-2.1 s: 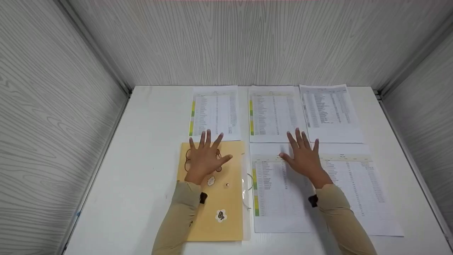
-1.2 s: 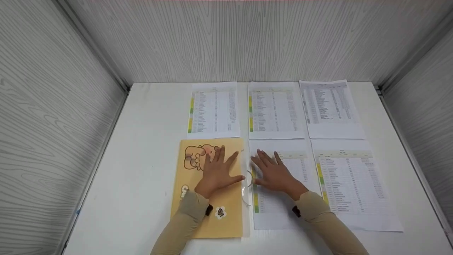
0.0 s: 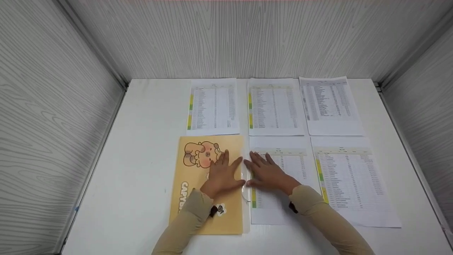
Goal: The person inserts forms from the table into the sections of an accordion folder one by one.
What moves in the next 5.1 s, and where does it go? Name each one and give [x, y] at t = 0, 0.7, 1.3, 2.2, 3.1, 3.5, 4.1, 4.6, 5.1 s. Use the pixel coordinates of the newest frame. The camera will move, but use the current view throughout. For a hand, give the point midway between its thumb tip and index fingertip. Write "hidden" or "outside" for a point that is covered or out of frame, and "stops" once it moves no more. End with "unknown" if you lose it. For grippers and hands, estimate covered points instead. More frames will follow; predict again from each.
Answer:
left hand: [240, 165] [238, 163] [224, 155] [209, 151] [209, 159] [208, 160] [201, 157] [190, 155] [195, 155]

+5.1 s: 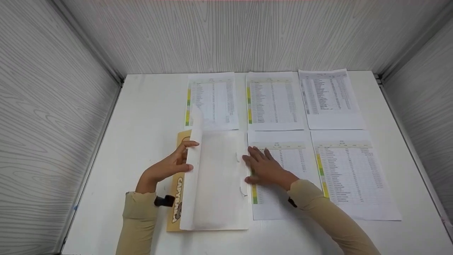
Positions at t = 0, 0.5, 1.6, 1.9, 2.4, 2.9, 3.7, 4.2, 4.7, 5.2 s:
printed form with short list: [282, 174] [282, 174] [282, 174] [282, 174] [282, 174] [284, 173] [283, 172] [284, 172] [285, 171] [295, 162]
right hand: [241, 164] [256, 155] [300, 151] [301, 152] [300, 153] [300, 153] [299, 154] [300, 152] [304, 150] [322, 142]

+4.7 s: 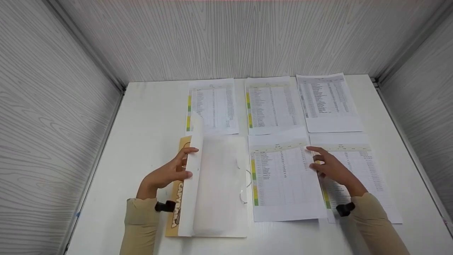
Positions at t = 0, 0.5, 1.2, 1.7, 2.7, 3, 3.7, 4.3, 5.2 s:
printed form with short list: [285, 174] [295, 164] [286, 155] [267, 165] [242, 174] [241, 169] [219, 174] stops
left hand: [194, 159] [194, 159] [196, 158] [197, 158] [200, 156] stops
right hand: [304, 152] [321, 144] [315, 136] [294, 142] [267, 147] [266, 142] [239, 150] [237, 153] [235, 155]

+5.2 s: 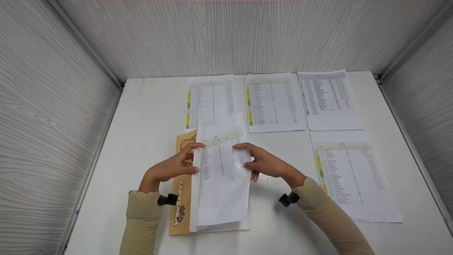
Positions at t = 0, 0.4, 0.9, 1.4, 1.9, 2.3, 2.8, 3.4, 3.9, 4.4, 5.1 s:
printed form with short list: [219, 173] [213, 173] [216, 173] [216, 170] [210, 172] [207, 174] [208, 173] [206, 175] [210, 174] stops
right hand: [235, 154] [228, 156] [230, 155] [230, 150] [224, 153] [218, 157] [221, 156] [211, 159] [224, 161] [266, 151] [326, 146]

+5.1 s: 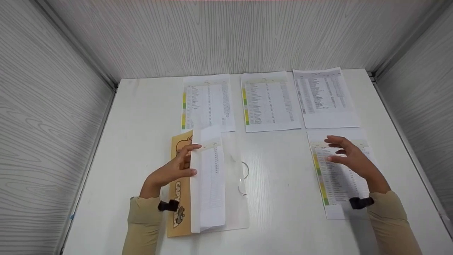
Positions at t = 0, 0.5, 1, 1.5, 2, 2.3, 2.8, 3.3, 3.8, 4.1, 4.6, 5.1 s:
yellow capybara accordion folder: [206, 182] [208, 181] [209, 181] [208, 181] [208, 182] [209, 181] [208, 181] [208, 181] [208, 182] [208, 182] [231, 176] [232, 176]
printed form with long list: [346, 171] [346, 171] [346, 171] [346, 171] [346, 176] [348, 176] [349, 171] [351, 155] [332, 140] [312, 140] [322, 138] [308, 149]
left hand: [196, 155] [196, 155] [196, 155] [197, 154] [197, 155] [199, 154] [198, 154] [199, 155] [198, 154] [198, 154] [221, 147] [221, 147]
right hand: [323, 144] [349, 144] [360, 155] [361, 162] [359, 163] [360, 164] [367, 161] [374, 145] [357, 133] [337, 131] [335, 130] [319, 137]

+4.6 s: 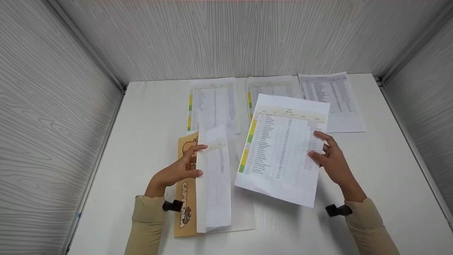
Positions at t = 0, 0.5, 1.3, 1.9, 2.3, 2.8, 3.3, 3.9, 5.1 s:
printed form with long list: [285, 148] [272, 158] [253, 173] [239, 174] [238, 174] [237, 175] stops
right hand: [308, 138] [294, 144] [272, 155] [254, 156] [253, 157] [250, 162] [235, 164] [238, 169] [241, 163]

